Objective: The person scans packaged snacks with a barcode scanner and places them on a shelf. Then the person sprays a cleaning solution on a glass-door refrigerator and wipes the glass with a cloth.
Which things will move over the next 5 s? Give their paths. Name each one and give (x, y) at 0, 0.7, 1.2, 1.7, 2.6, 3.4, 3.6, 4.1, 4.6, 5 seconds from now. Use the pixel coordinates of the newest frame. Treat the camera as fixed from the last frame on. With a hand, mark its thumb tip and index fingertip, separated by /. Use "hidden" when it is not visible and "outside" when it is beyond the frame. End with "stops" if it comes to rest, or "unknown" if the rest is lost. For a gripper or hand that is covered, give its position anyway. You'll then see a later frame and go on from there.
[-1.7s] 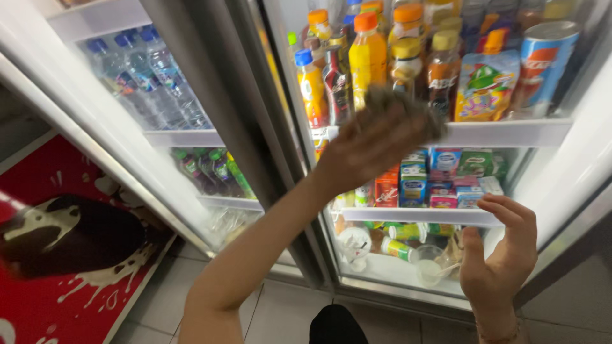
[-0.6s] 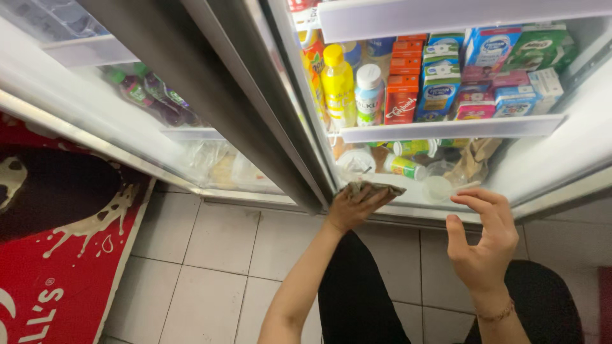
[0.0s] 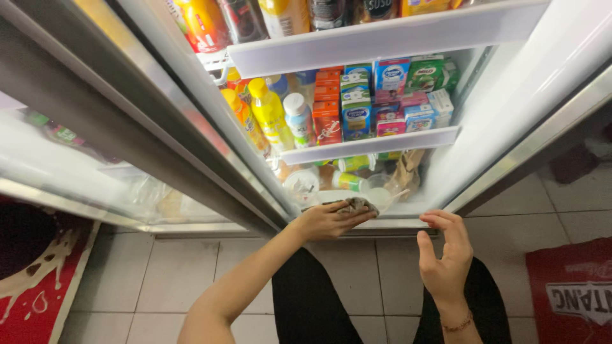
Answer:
grey-green checked cloth: (352, 206) (425, 186) (413, 218) (472, 209) (362, 233) (320, 212) (292, 168) (323, 230) (325, 221) (386, 173)
left hand: (359, 220)/(384, 211) (431, 204)/(453, 194) (405, 232)/(414, 226) (462, 225)/(483, 217) (350, 241)/(360, 236) (328, 218)/(337, 207) (313, 194)/(312, 182) (319, 224)/(298, 227) (351, 231)/(369, 222) (378, 199)/(398, 187)
right hand: (422, 231)/(423, 219) (456, 251)/(456, 240) (477, 249)/(476, 241) (482, 256)/(483, 247) (415, 251)/(413, 242) (361, 256)/(356, 247) (356, 258)/(351, 249) (368, 269)/(365, 260) (390, 267)/(387, 258) (408, 270)/(404, 261)

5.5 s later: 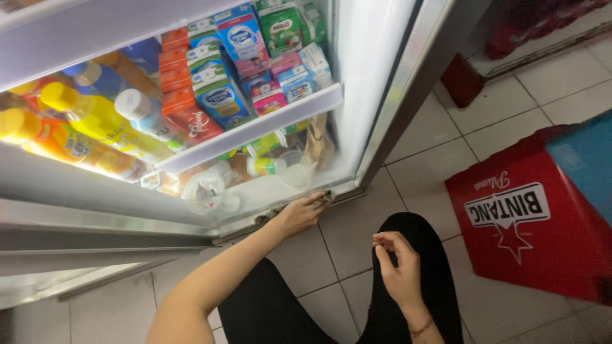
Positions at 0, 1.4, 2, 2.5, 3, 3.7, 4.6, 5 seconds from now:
grey-green checked cloth: (301, 204) (319, 295) hidden hidden hidden hidden hidden hidden
left hand: (315, 215)/(332, 199) (305, 276)/(336, 238) unknown
right hand: (378, 245)/(374, 238) (394, 233)/(379, 219) unknown

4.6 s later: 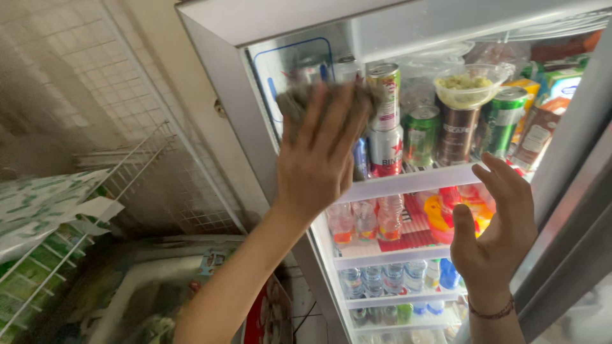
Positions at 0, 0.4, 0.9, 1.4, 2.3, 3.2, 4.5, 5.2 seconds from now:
grey-green checked cloth: (325, 107) (420, 245) (500, 202) (570, 106) (452, 282) (350, 265) (362, 291) (442, 271)
left hand: (339, 154)/(351, 118) (431, 264)/(458, 249) (521, 225)/(543, 201) (564, 150)/(600, 120) (463, 290)/(491, 280) (357, 277)/(368, 268) (368, 306)/(374, 296) (439, 287)/(454, 280)
right hand: (456, 196)/(477, 168) (541, 221)/(554, 196) (586, 239)/(598, 224) outside (538, 296)/(535, 285) (405, 304)/(405, 286) (448, 339)/(455, 334) (452, 330)/(470, 316)

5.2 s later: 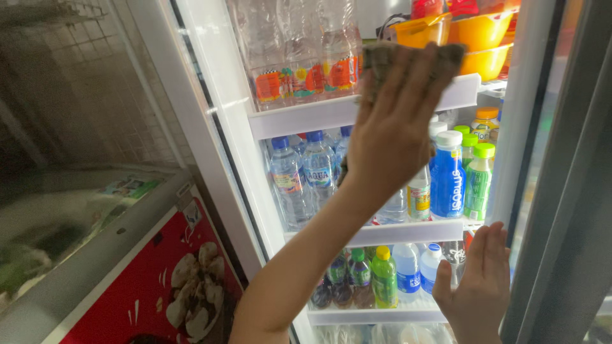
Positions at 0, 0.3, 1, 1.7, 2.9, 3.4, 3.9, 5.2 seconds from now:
grey-green checked cloth: (409, 69) (389, 185) (447, 329) (379, 330) outside (366, 312) (419, 342) outside
left hand: (410, 129)/(433, 79) (391, 211)/(429, 191) outside/(493, 338) outside/(405, 340) outside (371, 337)/(382, 324) outside outside
right hand: (447, 260)/(482, 228) (447, 260)/(480, 228) outside/(535, 340) outside outside outside outside outside

